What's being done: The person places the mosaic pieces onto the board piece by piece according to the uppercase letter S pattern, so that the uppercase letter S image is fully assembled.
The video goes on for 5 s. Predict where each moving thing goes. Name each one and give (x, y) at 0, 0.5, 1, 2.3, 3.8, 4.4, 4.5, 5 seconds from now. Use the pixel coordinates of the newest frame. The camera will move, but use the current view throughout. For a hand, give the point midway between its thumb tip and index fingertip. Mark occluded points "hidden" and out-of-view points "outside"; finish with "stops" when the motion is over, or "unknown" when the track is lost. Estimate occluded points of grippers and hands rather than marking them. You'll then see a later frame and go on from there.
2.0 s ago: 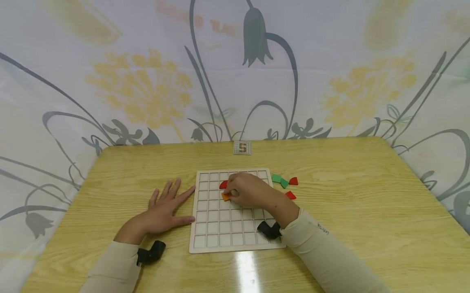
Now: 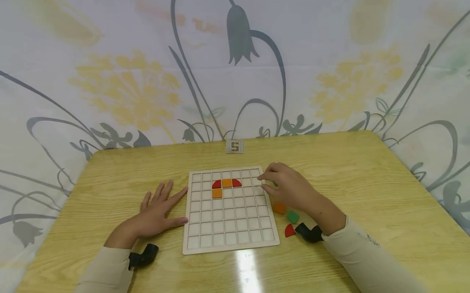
green quarter-circle tile: (276, 181) (276, 181) (277, 180) (277, 180) (251, 186) (231, 195) (228, 197) (221, 201)
right hand: (261, 185) (275, 178) (276, 182) (277, 182) (251, 190) (230, 199) (228, 200) (221, 204)

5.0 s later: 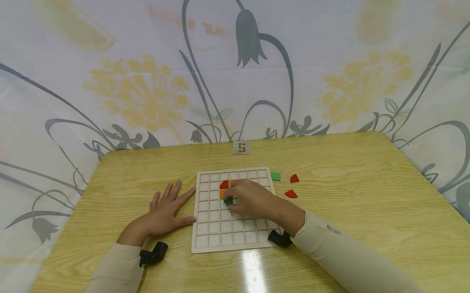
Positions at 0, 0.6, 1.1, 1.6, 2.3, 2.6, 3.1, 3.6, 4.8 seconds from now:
right hand: (229, 204) (229, 207) (229, 206) (227, 207) (240, 196) (255, 181) (270, 171) (273, 175) (275, 180)

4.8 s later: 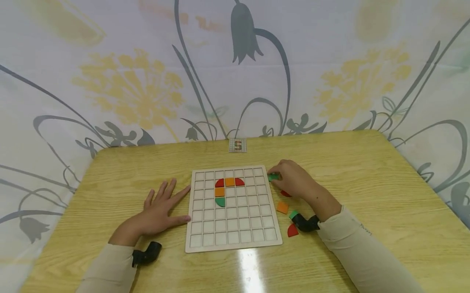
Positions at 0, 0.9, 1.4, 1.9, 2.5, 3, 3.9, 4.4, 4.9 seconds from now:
green square tile: (273, 177) (256, 177) (238, 184) (232, 193) (233, 200) stops
right hand: (271, 179) (254, 178) (237, 186) (230, 196) (231, 201) (231, 202) (231, 200) (231, 200) (245, 178)

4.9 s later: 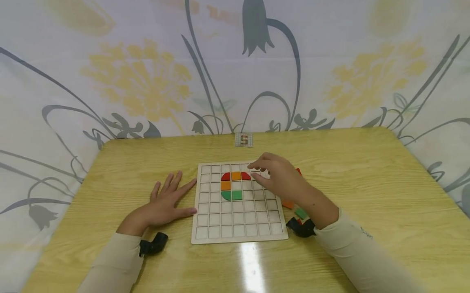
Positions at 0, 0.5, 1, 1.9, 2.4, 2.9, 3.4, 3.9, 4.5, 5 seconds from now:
red quarter-circle tile: hidden (301, 170) (301, 170) (298, 175) (301, 175) (302, 175) (298, 171) (291, 172) (285, 175) (282, 177)
right hand: (252, 174) (284, 161) (294, 168) (296, 175) (296, 177) (297, 177) (296, 174) (291, 175) (284, 174) (278, 175)

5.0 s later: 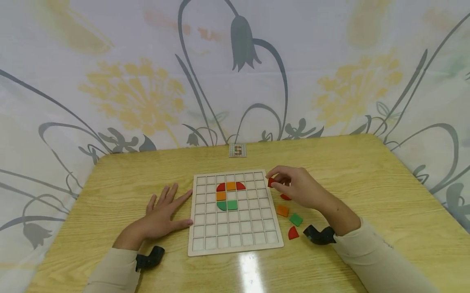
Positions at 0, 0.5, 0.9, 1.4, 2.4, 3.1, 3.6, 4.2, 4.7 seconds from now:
red quarter-circle tile: (271, 182) (258, 180) (246, 180) (243, 193) (243, 202) stops
right hand: (271, 182) (258, 180) (246, 182) (243, 192) (242, 201) (241, 201) (241, 201) (258, 189) (279, 186)

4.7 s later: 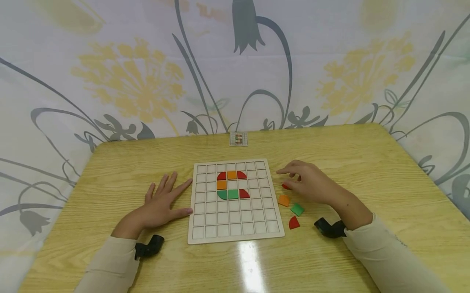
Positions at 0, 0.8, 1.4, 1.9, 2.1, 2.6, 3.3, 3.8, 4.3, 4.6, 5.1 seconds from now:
orange square tile: (284, 200) (284, 200) (283, 200) (284, 200) (283, 200) (284, 199) (264, 194) (248, 200) (247, 203) stops
right hand: (281, 178) (283, 195) (281, 202) (282, 202) (282, 202) (281, 201) (263, 196) (246, 201) (245, 204) stops

